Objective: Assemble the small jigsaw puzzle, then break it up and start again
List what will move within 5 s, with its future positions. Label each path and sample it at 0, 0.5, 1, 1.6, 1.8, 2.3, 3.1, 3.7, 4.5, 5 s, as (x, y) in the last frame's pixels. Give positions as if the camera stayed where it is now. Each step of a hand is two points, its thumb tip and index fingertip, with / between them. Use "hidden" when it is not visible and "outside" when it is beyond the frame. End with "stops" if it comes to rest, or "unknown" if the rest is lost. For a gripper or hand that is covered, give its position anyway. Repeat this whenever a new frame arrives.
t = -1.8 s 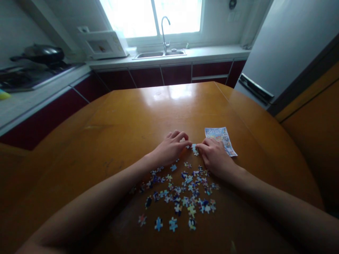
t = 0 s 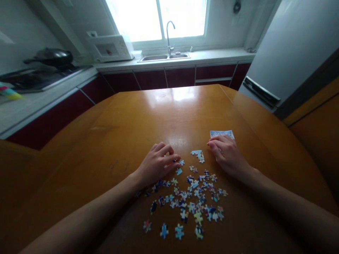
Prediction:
left hand: (179, 164)/(181, 159) (178, 161)/(180, 160) (181, 166)/(179, 161) (180, 163)/(180, 162) (181, 164)/(180, 162) (184, 165)/(184, 164) (183, 165)/(183, 164) (183, 166)/(183, 165) (185, 166)/(185, 167) (182, 162)/(187, 158)

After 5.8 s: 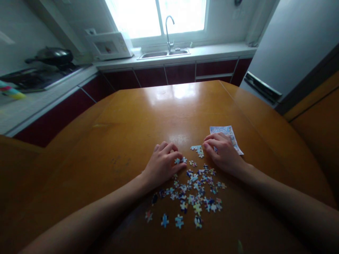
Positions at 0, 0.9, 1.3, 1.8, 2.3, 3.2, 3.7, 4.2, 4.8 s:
light blue puzzle piece: (184, 160) (194, 150) stops
left hand: (185, 164)/(182, 160) (193, 152)/(193, 149) (195, 152)/(195, 149) (194, 153)/(196, 150) (194, 153)/(196, 152) (184, 146)/(193, 149) (183, 145)/(194, 147) (188, 150)/(197, 154) (186, 144)/(194, 148)

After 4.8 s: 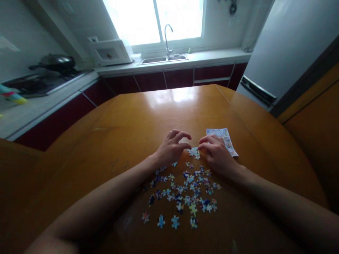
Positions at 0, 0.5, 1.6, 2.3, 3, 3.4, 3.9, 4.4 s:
turquoise puzzle piece: (174, 164) (174, 164) (174, 164) (174, 164) (174, 164) (175, 166) (180, 158) (178, 164)
left hand: (183, 146)/(191, 150) (180, 146)/(191, 148) (172, 162)/(172, 163) (164, 146)/(166, 148) (164, 153)/(167, 153) stops
right hand: (204, 149)/(198, 153) (205, 149)/(198, 152) (202, 149)/(200, 153) (199, 158)/(195, 162) (198, 160)/(191, 162) (185, 185)/(176, 170) (188, 172)/(181, 164) (185, 185)/(177, 170)

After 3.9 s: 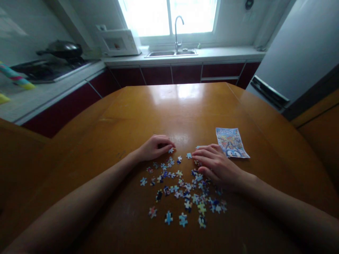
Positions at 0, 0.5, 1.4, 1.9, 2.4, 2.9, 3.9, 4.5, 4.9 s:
turquoise puzzle piece: (189, 155) (187, 161) (185, 168) stops
pale blue edge puzzle piece: (172, 150) (172, 150) (171, 150) (171, 150) (171, 150) (171, 150) (172, 150) (196, 147) (196, 147)
blue and white patterned puzzle piece: (163, 166) (163, 166) (163, 167) (168, 155) (174, 141) (165, 145) stops
left hand: (173, 147)/(175, 149) (173, 147)/(175, 149) (164, 167)/(166, 167) (167, 158)/(165, 157) (172, 144)/(170, 143) (166, 145)/(164, 145) (172, 150)/(173, 150) (195, 148)/(195, 148) (196, 148)/(195, 148)
right hand: (198, 169)/(190, 161) (194, 182)/(186, 167) (229, 132)/(219, 142) (227, 134)/(218, 144) (225, 135)/(217, 145) (224, 136)/(217, 146) (223, 137)/(216, 146) (222, 137)/(216, 147) (220, 137)/(214, 147)

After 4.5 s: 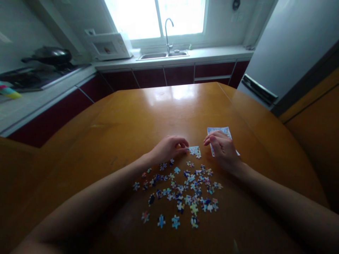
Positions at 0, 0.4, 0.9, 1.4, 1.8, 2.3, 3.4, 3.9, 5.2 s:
left hand: (187, 150)/(187, 150) (188, 150)/(187, 149) (188, 151)/(188, 150) (187, 151)/(189, 154) (186, 151)/(188, 154) (186, 151)/(189, 153) (181, 149)/(189, 153) (181, 150)/(192, 152) (178, 143)/(184, 146)
right hand: (211, 137)/(206, 147) (209, 138)/(204, 148) (200, 151)/(194, 150) (199, 154)/(191, 154) (199, 154)/(191, 153) (199, 155)/(191, 153) (200, 153)/(192, 150) (199, 153)/(192, 153) (204, 148)/(198, 149)

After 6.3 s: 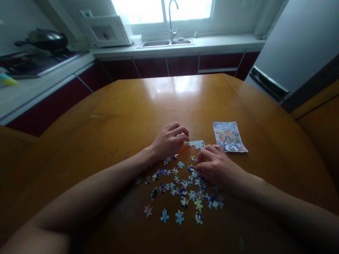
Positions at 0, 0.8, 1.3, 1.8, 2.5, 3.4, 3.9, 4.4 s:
blue and purple edge puzzle piece: (192, 167) (204, 146) (199, 154) (194, 144) (187, 143) stops
left hand: (184, 138)/(188, 142) (188, 144)/(192, 142) (197, 159)/(199, 154) (191, 149)/(193, 145) (186, 146)/(187, 146) stops
right hand: (196, 172)/(198, 174) (204, 149)/(202, 145) (198, 158)/(202, 158) (201, 151)/(203, 155) (211, 141)/(208, 150) (206, 143)/(205, 151) (197, 155)/(192, 146) (195, 157)/(192, 148)

